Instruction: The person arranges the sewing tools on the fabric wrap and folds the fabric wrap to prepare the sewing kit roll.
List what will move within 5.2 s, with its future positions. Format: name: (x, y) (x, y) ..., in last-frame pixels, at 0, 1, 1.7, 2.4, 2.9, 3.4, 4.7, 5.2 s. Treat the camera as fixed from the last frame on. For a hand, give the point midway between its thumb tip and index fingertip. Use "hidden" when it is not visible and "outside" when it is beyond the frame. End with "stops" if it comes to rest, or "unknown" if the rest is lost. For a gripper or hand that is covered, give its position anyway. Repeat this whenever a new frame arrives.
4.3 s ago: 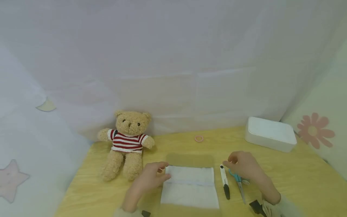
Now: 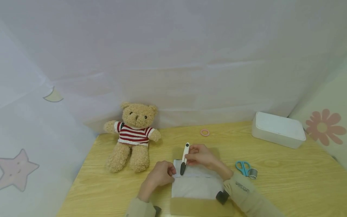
white thread snips with black cap: (185, 159) (179, 165) (179, 169) (180, 171) (180, 172) (180, 172) (179, 178) (179, 182)
right hand: (182, 156) (175, 156) (175, 160) (175, 162) (176, 163) (176, 159) (174, 165) (188, 157)

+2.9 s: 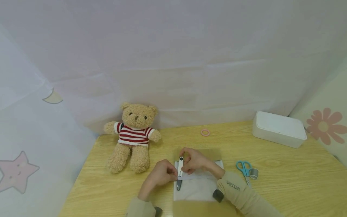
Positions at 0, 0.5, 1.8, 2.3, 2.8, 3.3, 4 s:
white thread snips with black cap: (180, 173) (180, 172) (179, 179) (179, 182) stops
left hand: (172, 178) (172, 177) (172, 176) (172, 176) (189, 172) (194, 174) (193, 176)
right hand: (176, 164) (176, 159) (174, 165) (189, 157) (228, 152) (242, 156) (240, 163)

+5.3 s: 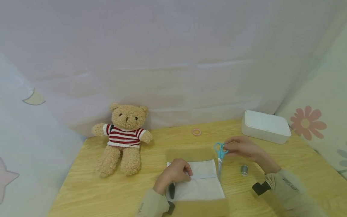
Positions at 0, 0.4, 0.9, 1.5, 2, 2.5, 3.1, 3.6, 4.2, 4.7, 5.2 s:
blue-handled scissors: (220, 158) (209, 157) (203, 155) (197, 157) (194, 168) (193, 174) (192, 175) (192, 176) (192, 176) (192, 176) (192, 180)
left hand: (185, 178) (185, 178) (186, 178) (186, 178) (186, 176) (186, 175) (186, 176) (185, 175) (185, 176) (184, 176) (194, 173)
right hand: (220, 147) (209, 146) (204, 144) (199, 147) (193, 156) (193, 163) (191, 164) (192, 165) (192, 166) (191, 165) (226, 154)

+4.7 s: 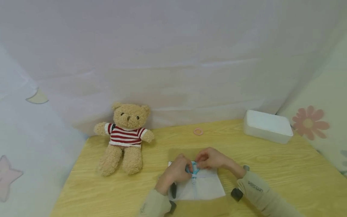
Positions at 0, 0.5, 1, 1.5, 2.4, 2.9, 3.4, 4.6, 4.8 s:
gray thread spool: (246, 168) (246, 168) (246, 172) (246, 173) (219, 162) (207, 165) (204, 167) (205, 173) (204, 173)
left hand: (186, 175) (196, 173) (196, 177) (195, 178) (194, 179) (196, 177) (196, 176) stops
right hand: (193, 164) (228, 154) (241, 167) (239, 170) (214, 158) (202, 163) (199, 165) (199, 168) (199, 168)

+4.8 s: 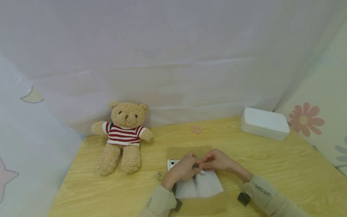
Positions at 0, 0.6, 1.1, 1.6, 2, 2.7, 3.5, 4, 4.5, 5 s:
tan fabric wrap with white lining: (194, 177) (194, 177) (194, 178) (194, 179) (194, 179) (197, 181) (203, 184) (204, 183) (204, 183) (204, 187)
white thread snips with black cap: (173, 178) (173, 178) (173, 178) (173, 178) (173, 178) (177, 171) (197, 162) (198, 162) (198, 162) (198, 169)
blue-handled scissors: (194, 177) (194, 177) (194, 177) (194, 177) (194, 177) (198, 177) (204, 182) (205, 182) (205, 182) (207, 191)
gray thread spool: (203, 171) (203, 172) (203, 172) (202, 173) (202, 173) (205, 178) (206, 192) (208, 193) (208, 193) hidden
left hand: (195, 172) (195, 172) (196, 170) (163, 202) (161, 207) (161, 197) (166, 162) (171, 179) (178, 212) (174, 208)
right hand: (198, 166) (198, 168) (198, 167) (205, 145) (205, 147) (217, 155) (243, 206) (239, 202) (237, 208) (236, 198)

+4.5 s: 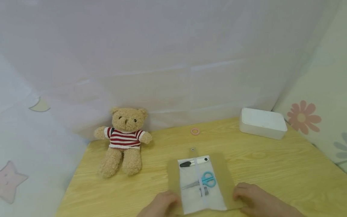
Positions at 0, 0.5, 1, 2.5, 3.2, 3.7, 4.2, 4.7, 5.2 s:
tan fabric wrap with white lining: (200, 183) (200, 186) (202, 187) (201, 187) (201, 187) (201, 186) (200, 186) (200, 189) (200, 192)
white thread snips with black cap: (194, 162) (195, 169) (196, 173) (196, 173) (196, 173) (196, 173) (196, 173) (198, 182) hidden
blue-handled scissors: (201, 181) (203, 190) hidden hidden hidden hidden hidden hidden hidden
left hand: (175, 211) (171, 206) (168, 192) (169, 189) (169, 188) (183, 192) (181, 195) (179, 195) (176, 187)
right hand: (232, 206) (231, 196) (230, 182) (225, 183) (222, 180) (214, 184) (215, 188) (217, 187) (216, 180)

